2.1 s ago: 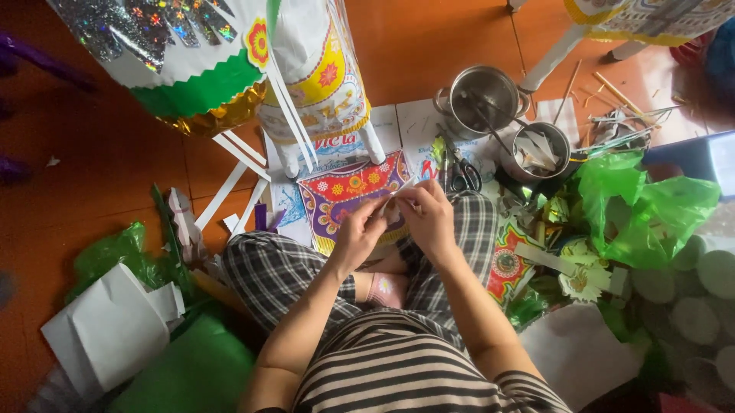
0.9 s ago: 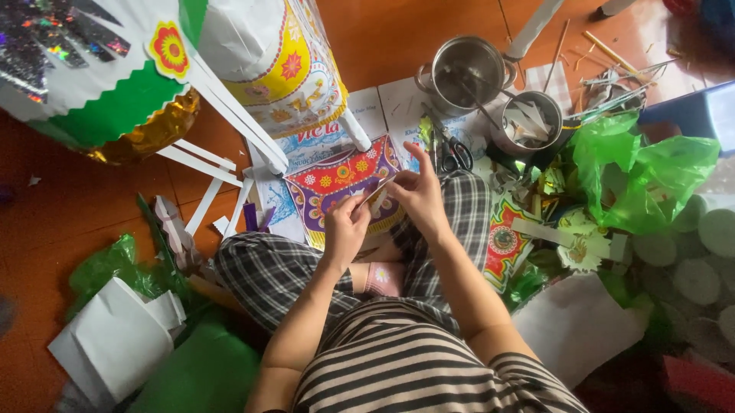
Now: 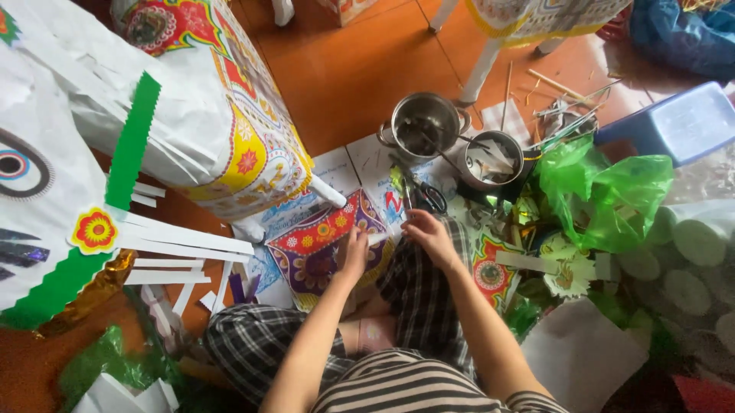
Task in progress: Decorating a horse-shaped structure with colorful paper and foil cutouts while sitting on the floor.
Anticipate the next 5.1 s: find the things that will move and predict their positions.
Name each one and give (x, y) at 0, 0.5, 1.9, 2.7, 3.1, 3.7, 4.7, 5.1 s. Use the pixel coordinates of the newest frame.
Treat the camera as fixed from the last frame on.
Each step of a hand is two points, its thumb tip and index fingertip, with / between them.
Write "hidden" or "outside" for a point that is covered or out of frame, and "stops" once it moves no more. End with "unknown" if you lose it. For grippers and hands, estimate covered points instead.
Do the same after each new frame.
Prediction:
white paper horse ear: (374, 239) (363, 257) (306, 228) (319, 234) (337, 241) (359, 242) (351, 246) (349, 251)
thin glue stick: (443, 156) (443, 156) (361, 241) (430, 174) (451, 147) stops
left hand: (376, 235)/(373, 234) (375, 271)/(363, 246) (323, 242)/(309, 229) (325, 255)/(316, 239) (334, 260)/(324, 244) (349, 258)/(348, 245) (345, 265)/(344, 251) (343, 269)/(346, 257)
right hand: (407, 227)/(407, 208) (373, 260)/(375, 257) (415, 257)/(403, 247) (448, 191)/(446, 185) (454, 171)/(461, 150) (566, 256)/(562, 264) (527, 222)/(529, 226) (535, 227)/(536, 229)

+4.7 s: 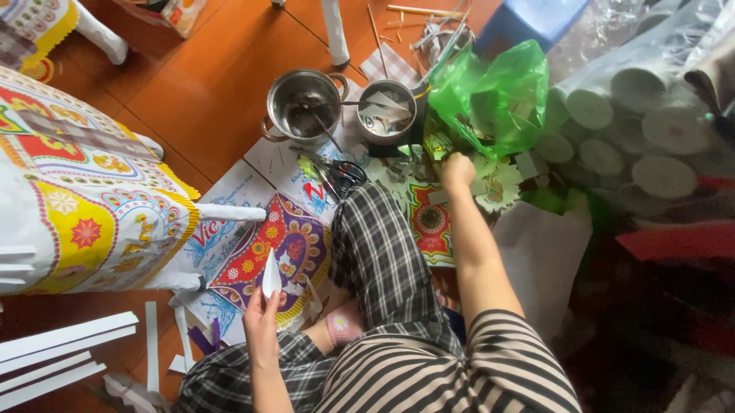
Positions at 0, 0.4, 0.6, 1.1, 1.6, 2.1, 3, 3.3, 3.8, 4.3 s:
white paper horse ear: (271, 276) (272, 281) (272, 269) (249, 258) (247, 274) (245, 274) (255, 271) (255, 275) (270, 282) (300, 286)
small gold foil strip: hidden (445, 171) (411, 173) (284, 242) (252, 273) (252, 277) (263, 272) (264, 276) (267, 280) hidden
left hand: (277, 295)/(274, 280) (277, 299)/(278, 284) (280, 289)/(280, 271) (273, 277)/(258, 254) (257, 282)/(254, 273) (250, 279)/(253, 281) (256, 287)/(262, 285) (258, 290)/(264, 289) (288, 298)/(281, 283) (324, 301)/(319, 308)
right hand: (448, 165)/(451, 167) (453, 169)/(456, 169) (419, 176)/(418, 173) (289, 241)/(288, 218) (261, 269)/(246, 254) (260, 264)/(250, 254) (262, 257)/(266, 259) (260, 256)/(262, 255) (260, 264)/(258, 262) (307, 172)/(306, 166)

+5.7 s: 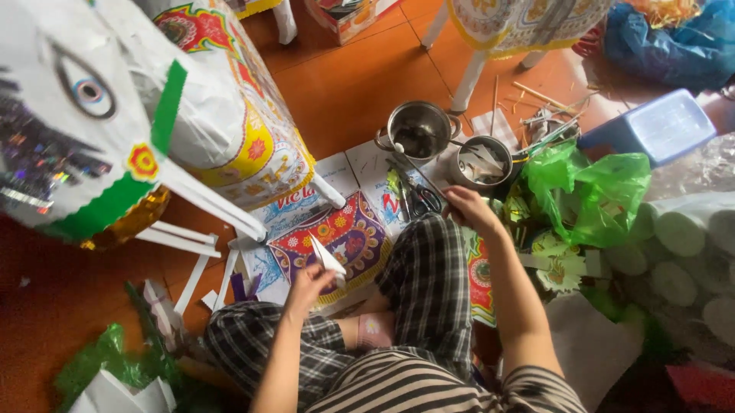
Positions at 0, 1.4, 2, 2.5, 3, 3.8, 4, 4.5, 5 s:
white paper horse ear: (320, 257) (284, 224) (274, 224) (277, 223) (277, 224) (290, 215) (309, 225) (316, 233) (191, 266)
white paper horse ear: (330, 257) (302, 225) (303, 230) (304, 231) (303, 228) (313, 223) (322, 229) (325, 229) (351, 122)
thin glue stick: (423, 176) (347, 252) (336, 259) (334, 257) (351, 245) (396, 175) (423, 149) (444, 188) (444, 188)
left hand: (336, 273)/(335, 277) (302, 237)/(312, 242) (299, 247)/(303, 258) (299, 247)/(302, 260) (299, 245)/(303, 256) (313, 236)/(321, 242) (330, 247)/(331, 250) (333, 262)/(337, 263) (219, 279)/(201, 262)
right hand: (449, 193)/(441, 189) (397, 252)/(391, 243) (386, 250)/(380, 247) (388, 257)/(376, 250) (391, 249)/(388, 242) (418, 211)/(415, 209) (440, 171)/(440, 166) (331, 260)/(334, 253) (353, 161)/(352, 155)

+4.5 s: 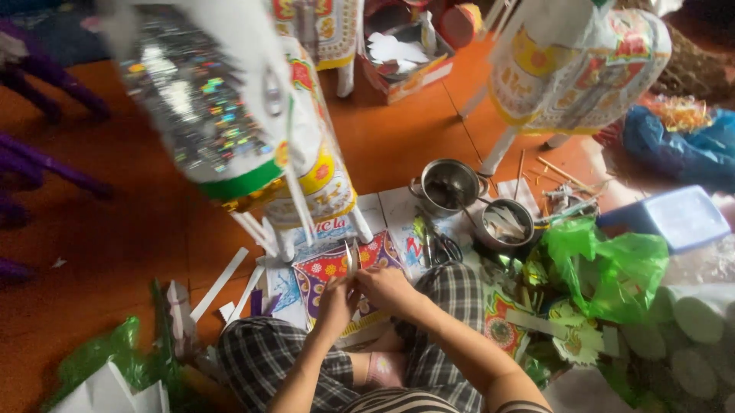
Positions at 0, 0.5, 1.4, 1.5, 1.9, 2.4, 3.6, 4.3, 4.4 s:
white paper horse ear: (348, 259) (238, 268) (88, 23) (104, 18) (81, 16) (101, 14) (106, 23) hidden hidden
white paper horse ear: (356, 257) (407, 160) outside outside outside outside outside hidden hidden
small gold foil strip: hidden (409, 156) outside outside outside outside outside hidden hidden
left hand: (360, 289)/(363, 290) (259, 285)/(248, 266) (124, 37)/(70, 1) (141, 38)/outside (181, 64)/outside (179, 77)/(171, 5) (180, 69)/outside (182, 44)/(173, 19) (168, 56)/(167, 18)
right hand: (357, 288)/(360, 282) (403, 193)/(403, 188) (285, 63)/(273, 38) (286, 67)/(261, 34) (306, 65)/(268, 24) (306, 60)/(266, 26) (343, 76)/(301, 54) (295, 82)/(264, 33) (302, 78)/(276, 22)

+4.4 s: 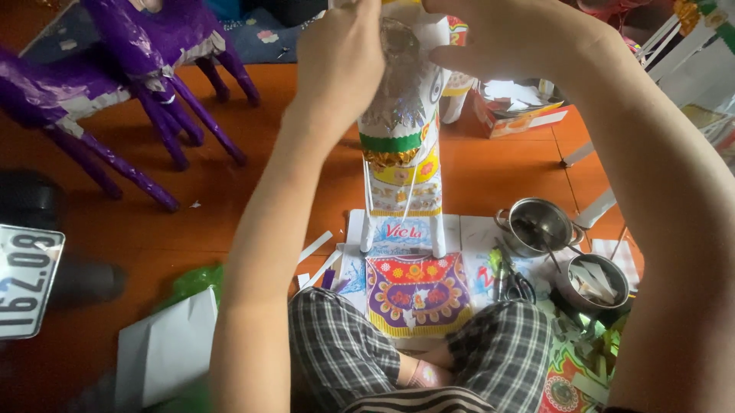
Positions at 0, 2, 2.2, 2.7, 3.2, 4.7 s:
thin glue stick: (551, 255) (551, 255) (551, 255) (551, 255) (551, 255) (431, 281)
yellow-green foil flower cutout: (496, 260) hidden hidden (485, 238) (478, 245) (399, 249)
left hand: (364, 24)/outside (251, 58)/(252, 67) (278, 162)/(264, 141) (378, 316)/(382, 307) (398, 300)/(403, 293) (392, 260)/(392, 250)
right hand: (446, 60)/(438, 16) (548, 102)/(548, 95) (495, 236)/(487, 227) (471, 260)/(474, 255) (471, 253)/(469, 253) (463, 334)/(453, 319)

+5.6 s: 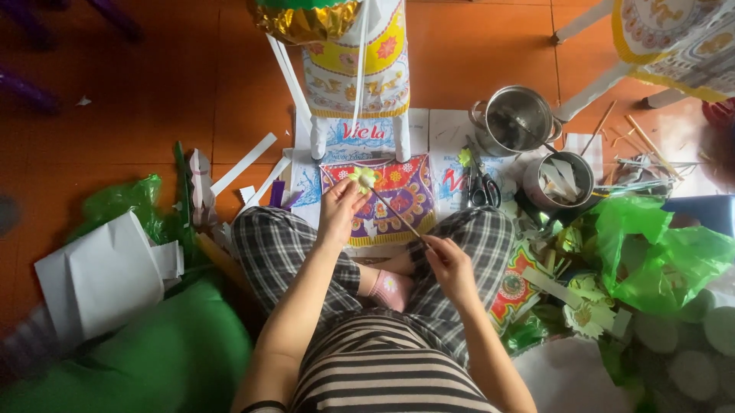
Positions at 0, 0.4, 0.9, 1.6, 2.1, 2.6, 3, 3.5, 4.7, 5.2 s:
thin glue stick: (397, 213) (412, 212) (410, 212) (407, 219) (530, 128) (521, 147) stops
yellow-green foil flower cutout: (363, 179) (360, 187) (368, 184) (372, 189) (359, 186) (354, 191) (356, 195) (366, 198) (381, 202) (376, 199)
left hand: (357, 182)/(359, 173) (352, 178)/(358, 173) (359, 183)/(362, 181) (363, 185)/(365, 185) (349, 186)/(352, 183) (345, 191)/(349, 188) (347, 195)/(352, 191) (358, 197)/(362, 191) (371, 200)/(381, 202) (378, 207)/(384, 202)
right hand: (427, 252)/(423, 237) (443, 248)/(441, 233) (438, 246)/(434, 232) (441, 247)/(433, 236) (536, 153)/(537, 148) (457, 183)/(457, 186) (456, 187)/(455, 189) (436, 181)/(436, 176) (392, 201)/(386, 199) (389, 216)/(378, 205)

